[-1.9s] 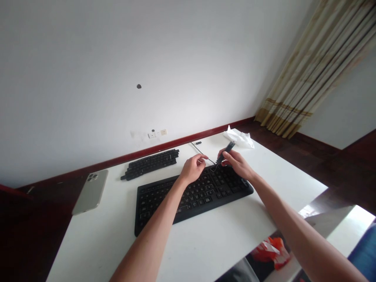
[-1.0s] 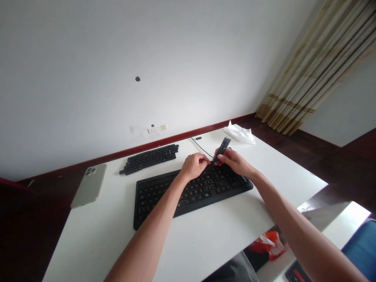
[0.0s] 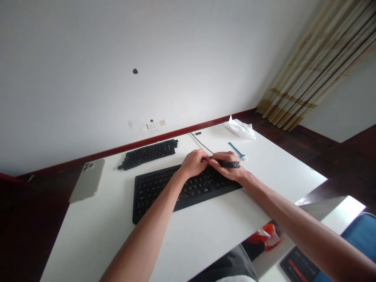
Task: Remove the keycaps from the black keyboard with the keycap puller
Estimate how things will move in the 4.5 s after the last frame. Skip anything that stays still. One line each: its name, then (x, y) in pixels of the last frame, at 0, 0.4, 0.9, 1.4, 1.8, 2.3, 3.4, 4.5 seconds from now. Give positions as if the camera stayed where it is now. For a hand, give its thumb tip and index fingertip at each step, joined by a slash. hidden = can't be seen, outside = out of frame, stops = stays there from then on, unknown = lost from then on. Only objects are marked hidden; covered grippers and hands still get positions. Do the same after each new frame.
black keycap puller: (227, 164) (228, 166) (225, 160) (230, 161) (228, 166) (243, 155) (237, 159) (209, 148)
left hand: (206, 161)/(210, 166) (209, 164)/(216, 159) (217, 168)/(218, 164) (215, 167)/(220, 161) (215, 167)/(221, 157) (217, 163)/(220, 158) (210, 156)/(210, 149) (206, 155)/(206, 137)
right hand: (209, 163)/(216, 170) (212, 162)/(217, 169) (210, 156)/(215, 168) (215, 154)/(222, 168) (213, 156)/(219, 170) (226, 148)/(233, 159) (220, 152)/(228, 164) (203, 155)/(206, 156)

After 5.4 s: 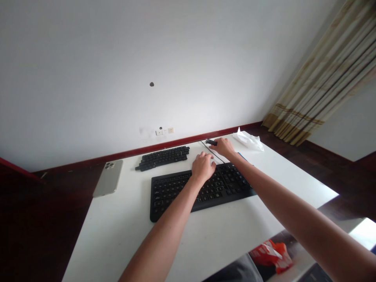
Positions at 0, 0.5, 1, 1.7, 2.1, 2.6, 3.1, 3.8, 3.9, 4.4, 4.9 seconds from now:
black keycap puller: (212, 143) (210, 141) (211, 141) (249, 155) (248, 156) (245, 157) (241, 159) (244, 167) (245, 167) (247, 165) (254, 166)
left hand: (213, 162)/(214, 160) (213, 163)/(214, 160) (213, 162)/(213, 156) (211, 164)/(220, 164) (220, 168)/(223, 173) (225, 181)/(225, 176) (218, 179)/(222, 173) (228, 178)/(228, 172) (231, 179)/(231, 169) (232, 178)/(232, 168) (233, 176)/(233, 168)
right hand: (211, 147)/(214, 147) (209, 146)/(210, 144) (210, 145)/(211, 143) (240, 146)/(246, 160) (237, 148)/(242, 161) (236, 148)/(240, 161) (228, 156)/(236, 167) (229, 161)/(236, 176) (230, 161)/(236, 176) (231, 161)/(237, 176) (236, 161)/(243, 174)

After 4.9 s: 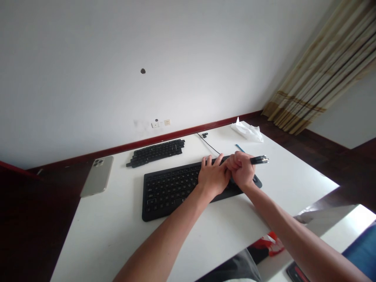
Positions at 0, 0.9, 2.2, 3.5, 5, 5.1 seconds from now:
black keycap puller: (253, 161) hidden (213, 135) (249, 139) (244, 159) (245, 160)
left hand: (230, 170)/(230, 161) (232, 171)/(226, 168) (218, 163)/(221, 163) (221, 166)/(222, 161) (219, 167)/(223, 166) (221, 168)/(224, 161)

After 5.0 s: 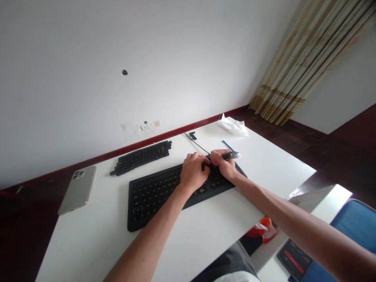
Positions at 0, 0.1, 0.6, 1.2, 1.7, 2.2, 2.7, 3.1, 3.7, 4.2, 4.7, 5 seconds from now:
black keycap puller: (227, 156) (227, 156) (228, 158) (234, 161) (221, 154) (212, 156) (211, 141) (202, 131) (197, 130) (197, 129) (239, 136) (230, 142)
small black keycap: hidden hidden hidden hidden hidden (204, 153) hidden hidden hidden hidden (195, 135) (195, 135)
left hand: (205, 166)/(209, 164) (208, 166)/(210, 159) (214, 164)/(219, 160) (213, 162)/(218, 157) (209, 151)/(208, 152) (203, 147)/(205, 151) (196, 151)/(199, 145) (200, 156)/(205, 154) (201, 157)/(206, 156) (201, 157)/(206, 156) (203, 159)/(209, 158) (204, 161)/(211, 160)
right hand: (211, 151)/(220, 165) (211, 151)/(219, 165) (211, 153)/(219, 166) (219, 150)/(225, 164) (210, 150)/(214, 154) (209, 156)/(204, 154) (208, 145)/(207, 142) (201, 137)/(201, 136) (197, 135)/(197, 135) (197, 134)/(197, 132) (226, 131)/(232, 143) (220, 136)/(227, 150)

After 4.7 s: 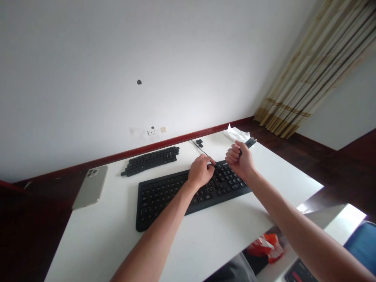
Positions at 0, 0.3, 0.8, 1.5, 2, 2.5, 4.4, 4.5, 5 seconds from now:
black keycap puller: (246, 146) (237, 152) (230, 154) (242, 153) (238, 153) (234, 154) hidden (243, 163) (226, 166)
left hand: (209, 166)/(215, 166) (210, 168)/(217, 168) (208, 168)/(216, 163) (212, 170)/(219, 174) (211, 171)/(220, 175) (211, 170)/(219, 175) (220, 170)/(224, 167) (218, 167)/(222, 166) (210, 164)/(217, 165)
right hand: (233, 141)/(239, 153) (227, 145)/(233, 158) (218, 152)/(227, 163) (231, 147)/(236, 159) (227, 147)/(233, 160) (223, 148)/(229, 161) unknown

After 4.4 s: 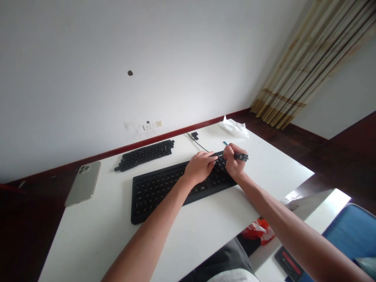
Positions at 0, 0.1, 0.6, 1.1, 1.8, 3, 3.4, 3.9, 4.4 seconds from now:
black keycap puller: hidden (237, 154) (220, 157) (213, 161) (203, 133) (202, 136) (202, 135) (212, 122) (206, 132)
small black keycap: hidden hidden (210, 158) (205, 147) (200, 136) stops
left hand: (214, 162)/(219, 158) (212, 159)/(217, 158) (205, 156)/(212, 156) (198, 152)/(205, 150) (207, 160)/(213, 162) stops

